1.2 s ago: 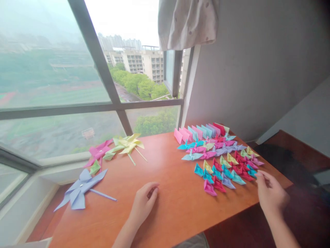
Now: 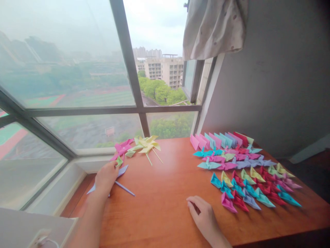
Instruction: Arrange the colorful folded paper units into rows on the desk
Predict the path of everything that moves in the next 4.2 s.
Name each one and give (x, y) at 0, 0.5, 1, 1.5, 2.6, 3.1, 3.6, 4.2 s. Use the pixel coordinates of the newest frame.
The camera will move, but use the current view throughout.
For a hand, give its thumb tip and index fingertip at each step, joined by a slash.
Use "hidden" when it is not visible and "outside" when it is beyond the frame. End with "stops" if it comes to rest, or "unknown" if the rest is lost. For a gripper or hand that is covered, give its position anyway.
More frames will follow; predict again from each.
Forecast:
light green paper boat: (119, 162) (153, 174) (182, 199) (182, 200) (304, 194) (298, 193) (299, 194) (300, 196)
left hand: (119, 165)/(119, 167) (146, 180)/(148, 180) (173, 201)/(178, 202) (173, 200)/(179, 200) (172, 195)/(174, 193) (172, 195)/(174, 193) (172, 195)/(175, 193) (170, 194)/(174, 193)
right hand: (190, 203)/(186, 204) (190, 201)/(185, 203) (190, 201)/(186, 198) (190, 201)/(186, 201) (321, 206)/(317, 204) (308, 202)/(307, 200) unknown

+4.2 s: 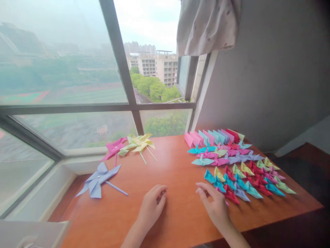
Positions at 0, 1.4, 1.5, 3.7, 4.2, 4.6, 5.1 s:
light green paper boat: (123, 153) (119, 155) (123, 154) hidden hidden (290, 182) (291, 185)
left hand: (164, 193)/(168, 192) (125, 155)/(123, 152) (127, 156)/(125, 154) (167, 190)/(170, 192) (168, 191)/(170, 193) (167, 191)/(170, 193) (164, 191)/(168, 185)
right hand: (201, 189)/(197, 186) (184, 196)/(179, 195) (184, 196)/(179, 195) unknown

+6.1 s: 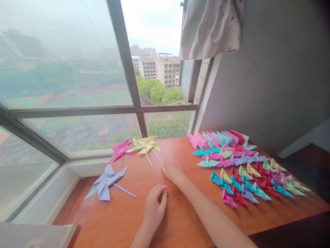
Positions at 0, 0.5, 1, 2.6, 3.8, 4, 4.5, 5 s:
yellow paper pinwheel: (147, 145) (148, 146) (165, 138) (177, 140) (178, 143) (178, 143) (180, 142) (181, 141)
left hand: (165, 193)/(169, 191) (166, 194)/(170, 193) (167, 194)/(171, 194) (168, 194)/(171, 195) (175, 161)/(176, 152) (177, 159)/(178, 151) (179, 160)/(182, 151) (180, 158)/(183, 150)
right hand: (165, 166)/(165, 164) (164, 164)/(163, 163) (180, 162)/(180, 163) (184, 160)/(185, 157) unknown

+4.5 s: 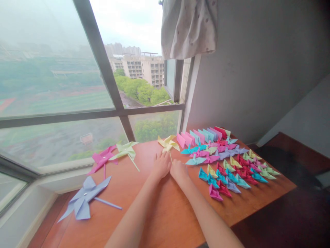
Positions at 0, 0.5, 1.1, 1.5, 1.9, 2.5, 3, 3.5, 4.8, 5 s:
light green paper pinwheel: (126, 150) (126, 150) (126, 150) (127, 150) (128, 150) (149, 161) (162, 158) (171, 152) (172, 155) (171, 156)
left hand: (168, 162)/(170, 153) (169, 160)/(171, 152) (142, 185)/(146, 183) (139, 194)/(144, 190) (139, 189)/(143, 187) (166, 183)/(166, 188) (174, 182)/(174, 187) (175, 181)/(176, 186) (175, 184)/(176, 187) (175, 184)/(177, 186)
right hand: (172, 165)/(174, 165) (173, 165)/(175, 164) (147, 171)/(148, 169) unknown

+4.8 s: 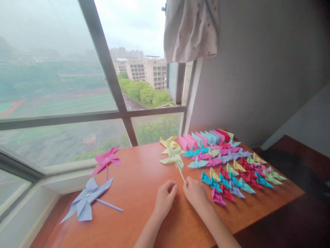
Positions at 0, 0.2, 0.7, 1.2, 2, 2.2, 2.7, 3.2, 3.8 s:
lavender-blue paper pinwheel: (88, 196) (88, 196) (88, 196) (87, 198) (140, 171) (165, 167) (172, 168) (175, 171) (179, 173)
left hand: (177, 186)/(178, 190) (177, 187)/(179, 189) (135, 206)/(138, 206) (112, 225)/(113, 223) (146, 215)/(148, 217) (158, 213)/(161, 216) (160, 215)/(163, 216) stops
right hand: (187, 185)/(187, 187) (187, 185)/(187, 187) (159, 199)/(158, 200) (118, 213)/(121, 207) (168, 202)/(167, 206) (187, 202)/(187, 206) (190, 204)/(190, 209) (194, 210)/(193, 214) (197, 209)/(197, 216)

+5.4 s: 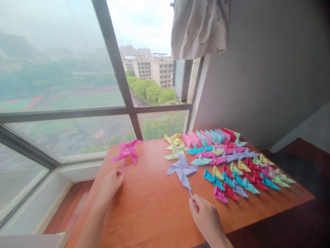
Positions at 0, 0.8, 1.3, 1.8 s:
magenta paper pinwheel: (127, 150) (167, 159) (171, 156) (178, 146)
left hand: (121, 176)/(121, 177) (179, 190)/(176, 192) (180, 187)/(178, 189) (173, 191)/(172, 193)
right hand: (192, 201)/(193, 208) (180, 197)/(179, 203) (183, 192)/(183, 198) (186, 171)/(186, 176)

